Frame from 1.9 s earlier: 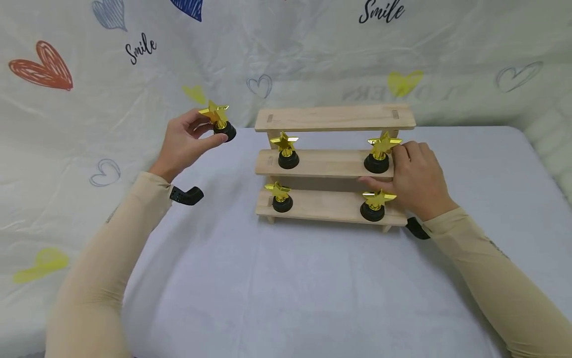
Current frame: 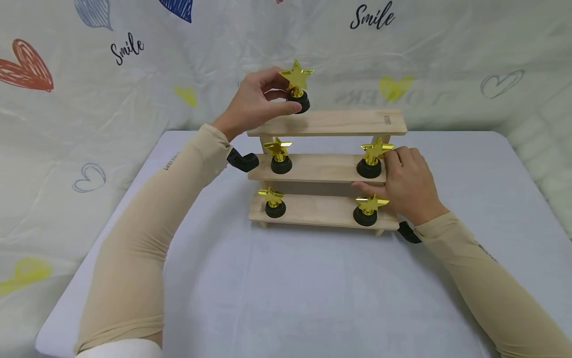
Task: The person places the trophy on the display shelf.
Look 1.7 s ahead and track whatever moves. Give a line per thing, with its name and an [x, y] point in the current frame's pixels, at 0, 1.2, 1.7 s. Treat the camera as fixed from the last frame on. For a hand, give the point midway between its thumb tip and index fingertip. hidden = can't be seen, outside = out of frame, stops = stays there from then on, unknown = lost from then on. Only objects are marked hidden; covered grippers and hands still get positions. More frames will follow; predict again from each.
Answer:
gold star trophy with black base: [298, 87] [327, 102] [324, 105]
left hand: [306, 95] [336, 110] [335, 113]

